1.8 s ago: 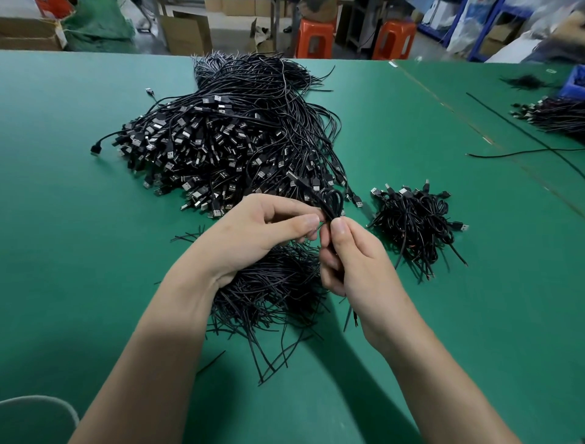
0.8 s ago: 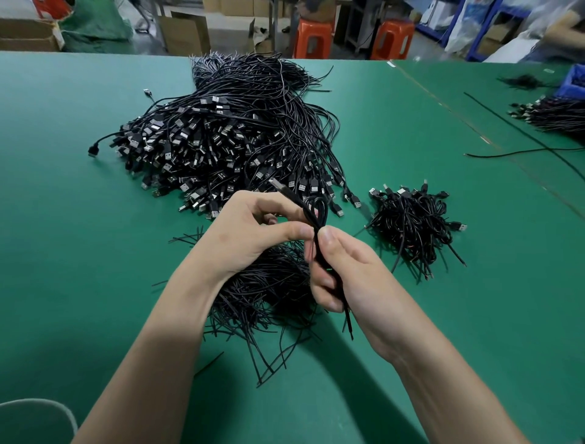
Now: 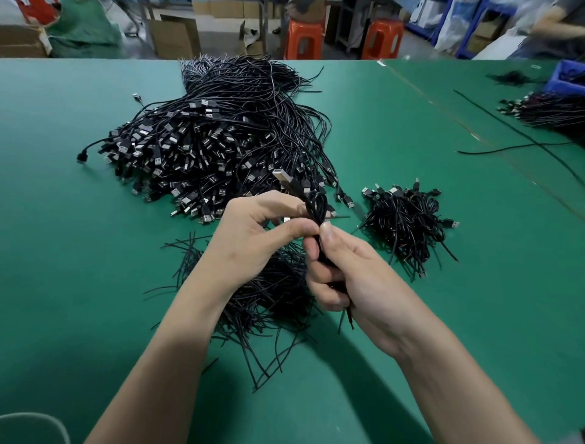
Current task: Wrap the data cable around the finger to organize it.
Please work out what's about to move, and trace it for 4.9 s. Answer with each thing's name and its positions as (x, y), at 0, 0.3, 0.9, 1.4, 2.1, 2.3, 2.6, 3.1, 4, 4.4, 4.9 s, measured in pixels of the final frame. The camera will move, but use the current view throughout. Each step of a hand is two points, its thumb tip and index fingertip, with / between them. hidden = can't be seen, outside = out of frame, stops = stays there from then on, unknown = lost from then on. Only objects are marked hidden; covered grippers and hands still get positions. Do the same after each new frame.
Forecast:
black USB data cable: (320, 222) (318, 227) (324, 230) (315, 217) (331, 217) (333, 205) (336, 214) (331, 212) (335, 213) (336, 200) (335, 220)
left hand: (315, 224)/(314, 224) (318, 237)/(322, 237) (321, 218)/(315, 234) (321, 204)/(322, 220) (332, 206)/(336, 227) (340, 208)/(332, 209) (320, 196)/(335, 199) (332, 219)/(322, 172) (338, 222)/(321, 183) (335, 213)/(334, 196) (325, 209)/(333, 208)
right hand: (320, 223)/(316, 261) (321, 225)/(319, 261) (324, 231)/(320, 260) (324, 226)/(324, 221) (344, 201)/(352, 212) (349, 195)/(356, 206) (346, 195)/(354, 206) (341, 197)/(352, 211) (347, 197)/(355, 209) (347, 196)/(357, 206) (345, 202)/(354, 212)

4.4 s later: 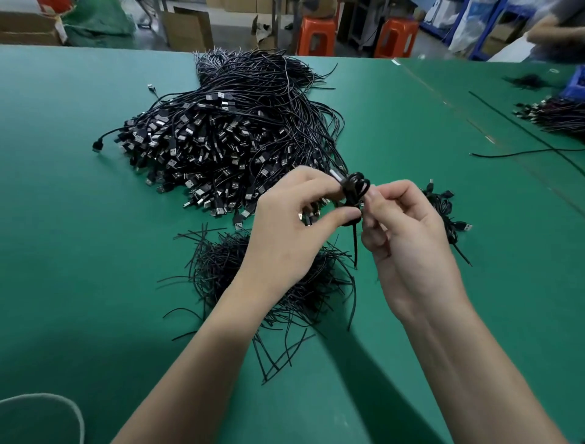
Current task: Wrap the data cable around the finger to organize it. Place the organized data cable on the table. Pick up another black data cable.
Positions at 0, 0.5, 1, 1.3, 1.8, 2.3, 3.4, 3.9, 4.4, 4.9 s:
black USB data cable: (354, 196) (352, 217) (351, 214) (356, 224) (359, 219) (435, 169) hidden hidden hidden hidden
black USB data cable: hidden hidden hidden hidden hidden hidden hidden (353, 261) (359, 253) (390, 174)
left hand: (352, 209)/(352, 192) (342, 205)/(351, 204) (349, 226)/(344, 182) (343, 223)/(359, 211) (328, 223)/(355, 225) (302, 207)/(306, 207) (345, 238)/(335, 235) (310, 204)/(317, 209) (334, 212)/(354, 205) (351, 205)/(359, 213)
right hand: (365, 193)/(376, 202) (363, 198)/(372, 209) (361, 206)/(375, 215) (359, 220)/(377, 221) (364, 208)/(360, 219) (432, 174)/(440, 176) (346, 176)/(320, 211) (333, 207)/(312, 205) (343, 222)/(341, 253) (382, 154)/(355, 156)

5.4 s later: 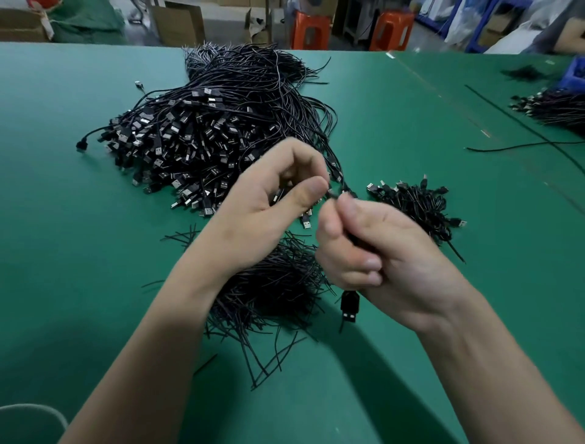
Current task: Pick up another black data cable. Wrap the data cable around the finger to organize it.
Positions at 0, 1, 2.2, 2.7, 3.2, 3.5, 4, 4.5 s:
black USB data cable: (352, 240) (386, 176) (337, 241) (323, 225) (316, 229) (317, 262) (338, 188) (331, 196)
left hand: (323, 179)/(327, 180) (343, 206)/(361, 218) (323, 189)/(320, 203) (319, 183)/(319, 195) (319, 192)/(319, 182) (327, 242)/(304, 271) (322, 186)/(323, 221) (321, 196)/(324, 241)
right hand: (338, 197)/(326, 234) (388, 137)/(354, 150) (329, 202)/(327, 221) (307, 226)/(293, 242) (316, 233)/(340, 244) (342, 253)/(347, 255) (350, 194)/(326, 183) (329, 189)/(312, 208)

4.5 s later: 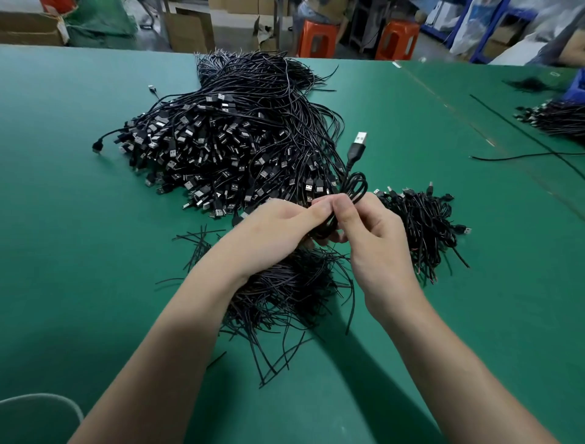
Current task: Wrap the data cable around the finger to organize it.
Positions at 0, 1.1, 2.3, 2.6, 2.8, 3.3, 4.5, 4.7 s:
black USB data cable: (342, 200) (327, 209) (338, 229) (339, 221) (353, 215) (359, 214) (355, 230) (349, 228)
black twist tie: hidden hidden hidden (323, 211) (338, 217) (347, 219) (373, 229) (367, 224)
left hand: (333, 200)/(333, 243) (324, 191)/(337, 207) (288, 252)/(281, 258) (321, 216)/(325, 220) (331, 212)/(344, 220) (341, 225)/(356, 211) (352, 230)/(356, 241) (347, 226)/(363, 235)
right hand: (340, 193)/(323, 211) (327, 210)/(320, 237) (336, 234)/(337, 266) (335, 227)/(330, 254) (348, 219)/(344, 249) (358, 216)/(349, 247) (346, 230)/(340, 270) (345, 225)/(350, 268)

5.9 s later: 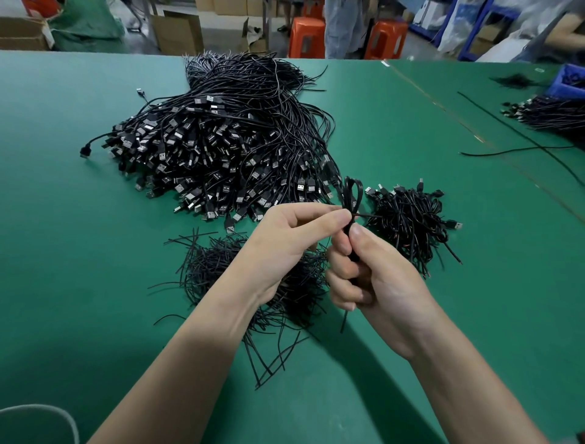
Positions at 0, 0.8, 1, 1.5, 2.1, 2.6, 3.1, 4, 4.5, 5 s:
black USB data cable: (352, 220) (346, 235) (343, 238) (354, 202) (348, 208) (356, 224) (355, 206) (359, 216) (362, 239) (433, 170)
black twist tie: (362, 215) (364, 232) (350, 232) (352, 223) (355, 214) hidden hidden hidden hidden hidden
left hand: (346, 213)/(346, 240) (356, 228)/(337, 255) (355, 225)/(335, 250) (346, 207)/(341, 197) (347, 220)/(333, 173) (343, 203)/(359, 212) (346, 223)/(353, 196) (344, 228)/(361, 200) (340, 235)/(362, 223) (290, 201)/(286, 201)
right hand: (347, 224)/(346, 254) (355, 228)/(365, 220) (350, 229)/(356, 232) (357, 208)/(368, 206) (358, 204)/(362, 215) (359, 210)/(366, 213) (355, 212)/(366, 219) (352, 226)/(360, 220) (359, 226)/(346, 232) (422, 175)/(430, 164)

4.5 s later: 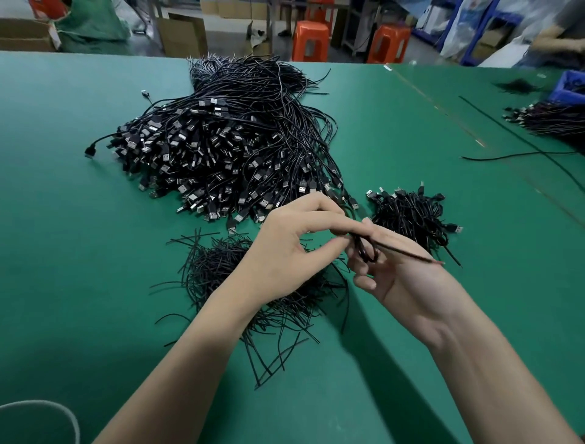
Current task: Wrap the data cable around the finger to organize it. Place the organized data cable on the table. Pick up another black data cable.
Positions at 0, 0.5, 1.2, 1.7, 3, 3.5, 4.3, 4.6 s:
black USB data cable: (362, 242) (433, 174) (405, 196) hidden hidden hidden hidden hidden
black USB data cable: hidden hidden hidden (339, 247) (357, 199) (392, 194) (390, 213) (358, 210)
left hand: (340, 238)/(362, 225) (291, 203)/(287, 203) (305, 210)/(294, 215) (335, 273)/(317, 274) (332, 209)/(315, 218) (346, 226)/(356, 225) (350, 230)/(354, 242) (340, 215)/(328, 226)
right hand: (359, 228)/(346, 235) (422, 179)/(430, 168) (376, 187)/(375, 213) (340, 207)/(321, 217) (341, 188)/(326, 240) (389, 146)/(352, 145) (407, 153)/(367, 177) (343, 206)/(334, 248)

